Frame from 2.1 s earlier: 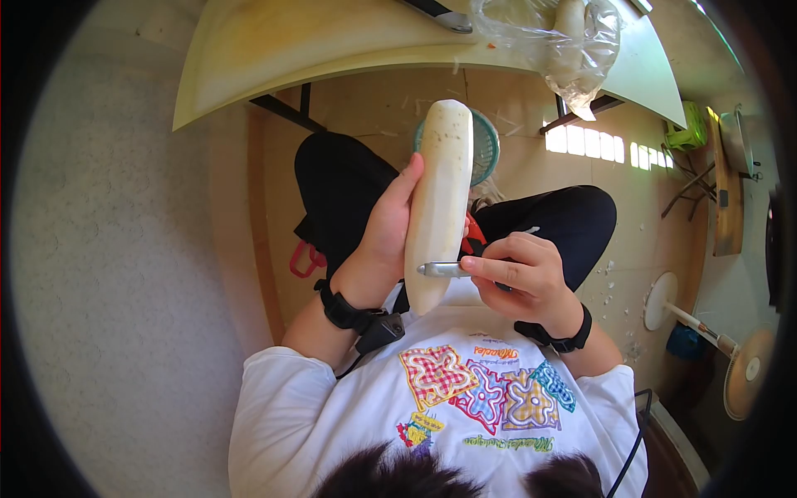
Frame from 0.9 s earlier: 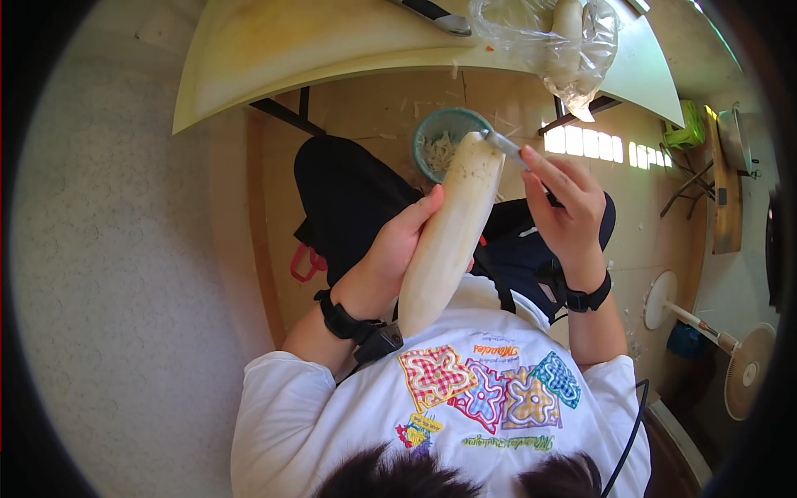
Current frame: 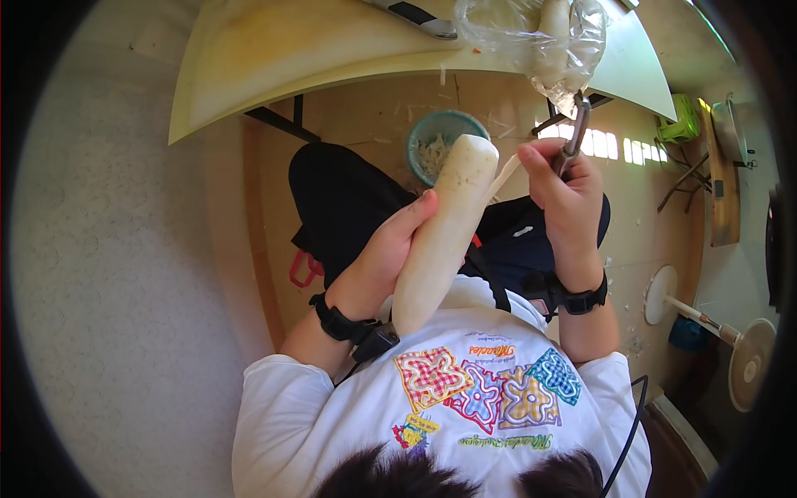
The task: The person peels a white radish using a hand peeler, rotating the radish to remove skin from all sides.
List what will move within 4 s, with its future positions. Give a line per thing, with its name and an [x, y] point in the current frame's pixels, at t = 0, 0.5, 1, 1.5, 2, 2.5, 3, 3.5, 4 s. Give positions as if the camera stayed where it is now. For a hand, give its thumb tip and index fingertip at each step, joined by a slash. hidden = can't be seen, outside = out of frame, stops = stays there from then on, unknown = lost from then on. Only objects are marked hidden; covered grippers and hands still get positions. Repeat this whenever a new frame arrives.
white radish: [446, 232] [433, 223] [429, 218] [425, 215] [428, 218] [432, 227] [439, 233] stops
metal hand peeler: [575, 137] [543, 124] [488, 239] [447, 276] [461, 236] [470, 210] [488, 177] [496, 163] [492, 158]
left hand: [429, 187]/[470, 211] [406, 179]/[457, 203] [399, 170]/[454, 195] [394, 169]/[448, 197] [401, 173]/[451, 188] [404, 179]/[457, 204] [415, 190]/[465, 214] [415, 193]/[462, 215] [413, 190]/[458, 210]
right hand: [523, 152]/[523, 150] [541, 154]/[544, 125] [494, 252]/[490, 224] [464, 285]/[455, 266] [474, 248]/[469, 229] [482, 228]/[480, 206] [496, 195]/[498, 169] [504, 181]/[507, 159] [500, 175]/[505, 156]

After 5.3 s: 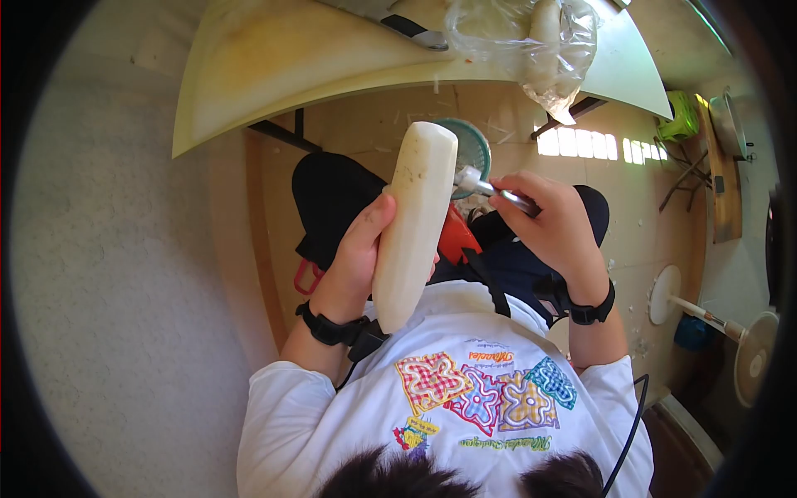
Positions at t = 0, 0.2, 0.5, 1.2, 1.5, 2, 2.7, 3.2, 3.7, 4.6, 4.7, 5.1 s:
white radish: [415, 224] [420, 234] [417, 238] [426, 239] [426, 240] [425, 248] [433, 232] [440, 230] [441, 247] [430, 230] stops
metal hand peeler: [491, 190] [488, 218] [482, 238] [529, 217] [474, 236] [501, 183] [486, 203] [474, 251] [501, 220] [448, 279] [444, 280] [452, 263]
left hand: [380, 191]/[432, 206] [388, 195]/[438, 208] [392, 190]/[454, 202] [402, 196]/[458, 205] [398, 197]/[450, 206] [406, 213]/[464, 219] [421, 204]/[453, 192] [431, 227]/[453, 188] [435, 244]/[456, 203] [416, 189]/[457, 200] stops
right hand: [502, 200]/[503, 183] [497, 227]/[495, 211] [493, 249]/[488, 232] [530, 237]/[538, 214] [483, 249]/[488, 225] [505, 199]/[512, 177] [492, 222]/[494, 201] [480, 259]/[484, 236] [466, 227]/[467, 203] [468, 291]/[450, 271] [466, 293]/[444, 272] [468, 275]/[453, 254]

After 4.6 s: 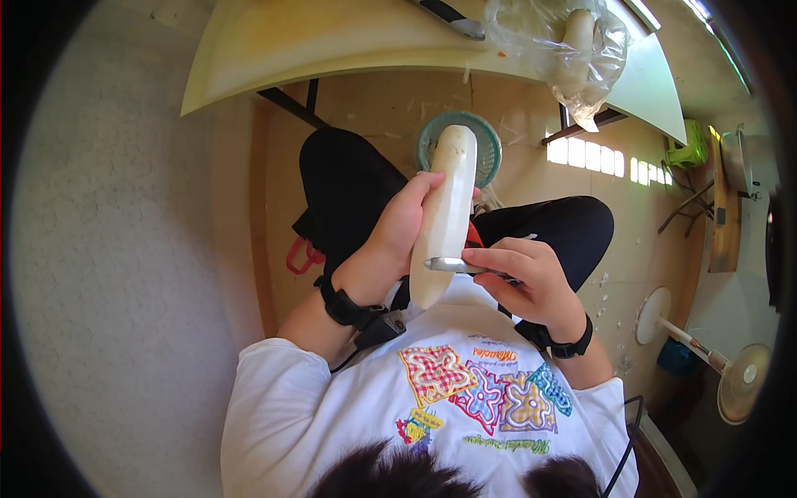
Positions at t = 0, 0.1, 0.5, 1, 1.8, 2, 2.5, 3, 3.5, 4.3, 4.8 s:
white radish: [446, 214] [447, 215] [449, 216] [454, 227] [457, 237] [458, 238] [462, 238] [462, 240] [470, 235] [460, 231] [463, 239]
metal hand peeler: [463, 265] [458, 266] [468, 249] [481, 226] [503, 197] [505, 198] [517, 187] [518, 186] [531, 165] [500, 216] [529, 171]
left hand: [438, 171]/[476, 188] [439, 171]/[476, 188] [442, 175]/[475, 186] [447, 183]/[488, 196] [448, 195]/[481, 203] [453, 199]/[482, 205] [486, 258]/[487, 203] [485, 260]/[487, 205] [488, 263]/[492, 205] [480, 248]/[485, 199] [482, 263]/[487, 208]
right hand: [480, 280]/[468, 256] [478, 282]/[462, 256] [481, 264]/[472, 240] [494, 242]/[485, 215] [513, 214]/[509, 190] [514, 216]/[509, 190] [523, 207]/[522, 185] [526, 202]/[527, 182] [539, 184]/[539, 166] [510, 232]/[507, 204] [535, 190]/[536, 164]

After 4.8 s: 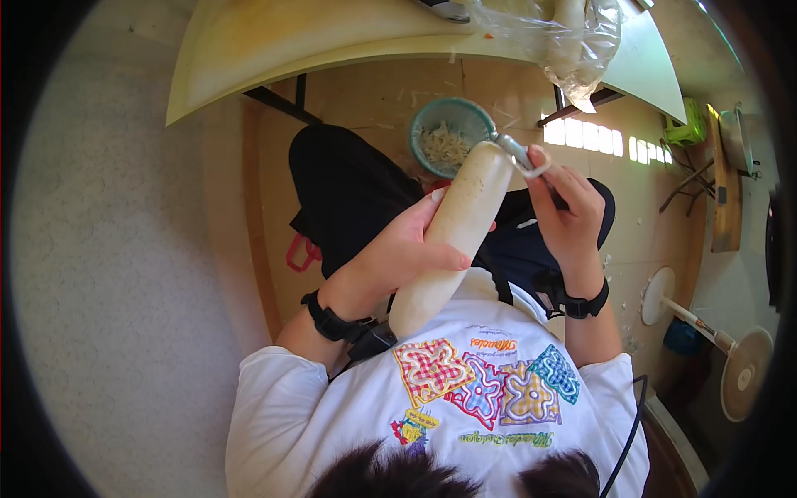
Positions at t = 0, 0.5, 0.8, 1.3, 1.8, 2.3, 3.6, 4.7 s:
white radish: [456, 234] [450, 218] [452, 210] [469, 217] [457, 212] [462, 195] [449, 199] [444, 204]
metal hand peeler: [523, 158] [541, 152] [533, 157] [528, 188] [562, 160] [548, 172] [505, 210] [457, 242]
left hand: [476, 260]/[480, 199] [469, 244]/[477, 182] [453, 236]/[480, 188] [460, 251]/[492, 209] [456, 243]/[479, 198] [486, 193]/[479, 161] [423, 149]/[474, 162] [409, 150]/[466, 184]
right hand: [531, 178]/[531, 150] [545, 172]/[547, 143] [536, 181]/[538, 149] [516, 187]/[522, 154] [559, 190]/[561, 158] [554, 195]/[547, 170] [512, 232]/[506, 202] [476, 252]/[458, 237]

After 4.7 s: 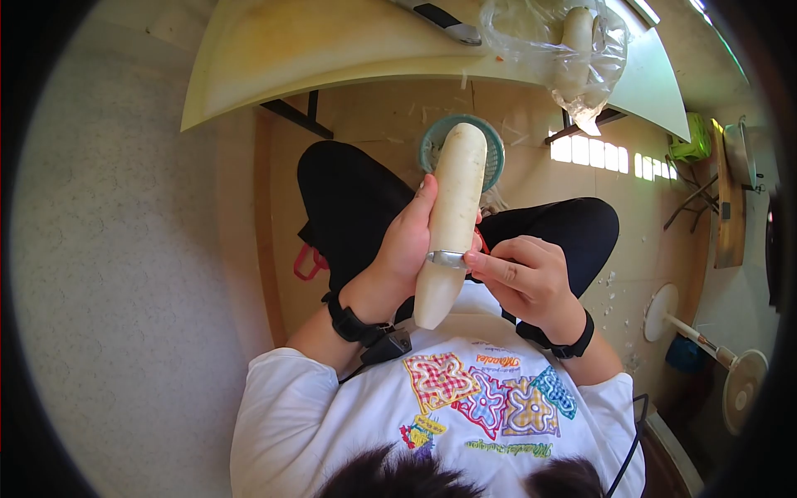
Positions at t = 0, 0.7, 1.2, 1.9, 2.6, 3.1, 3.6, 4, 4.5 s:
white radish: [452, 224] [457, 237] [458, 241] [473, 247] [458, 229] [438, 217] [446, 220] [457, 228] [460, 240]
metal hand peeler: [463, 261] [494, 209] [509, 195] [521, 151] [542, 168] [460, 276] [456, 276] [479, 243] [498, 217]
left hand: [421, 171]/[474, 206] [434, 187]/[486, 223] [432, 189]/[488, 220] [449, 203]/[493, 186] [433, 181]/[474, 186] [415, 172]/[457, 190] [423, 174]/[468, 199] [437, 181]/[470, 186] [449, 194]/[468, 175]
right hand: [481, 271]/[465, 257] [505, 231]/[498, 203] [518, 215]/[512, 188] [535, 191]/[533, 162] [548, 193]/[550, 161] [486, 282]/[467, 270] [482, 283]/[462, 271] [497, 257]/[483, 238] [516, 234]/[505, 210]

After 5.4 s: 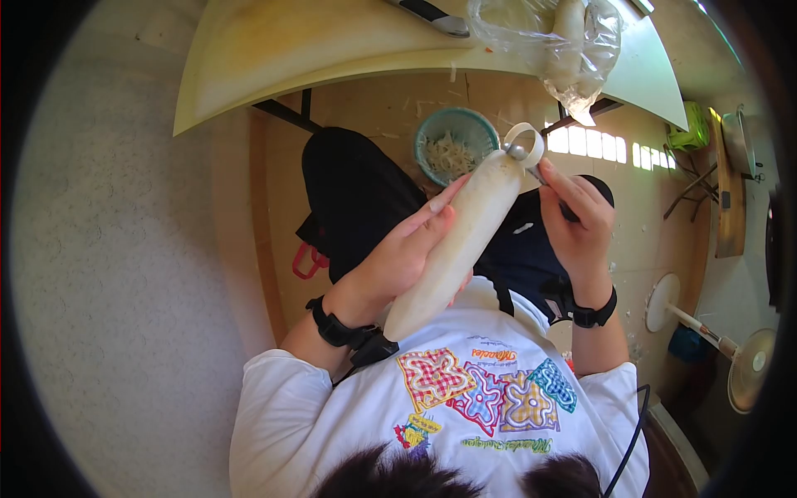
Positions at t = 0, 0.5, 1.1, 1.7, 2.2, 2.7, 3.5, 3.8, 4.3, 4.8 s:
white radish: [457, 244] [464, 228] [443, 232] [437, 220] [439, 222] [448, 234] [454, 245] [453, 247] [451, 252] [470, 258]
metal hand peeler: [533, 168] [541, 185] [524, 191] [451, 277] [456, 263] [477, 226] [508, 193] [510, 192] [515, 180] [504, 152]
left hand: [447, 202]/[472, 178] [434, 193]/[479, 174] [420, 185]/[465, 187] [419, 175]/[459, 194] [414, 175]/[447, 186] [426, 183]/[472, 212] [439, 202]/[472, 197] [437, 205]/[468, 194] [435, 213]/[462, 194] [450, 240]/[479, 194]
right hand: [544, 188]/[540, 160] [541, 191]/[536, 170] [531, 202]/[525, 186] [472, 284]/[457, 269] [476, 271]/[462, 255] [496, 240]/[484, 218] [521, 212]/[518, 193] [522, 209]/[520, 187] [527, 200]/[525, 176] [529, 189]/[527, 171]

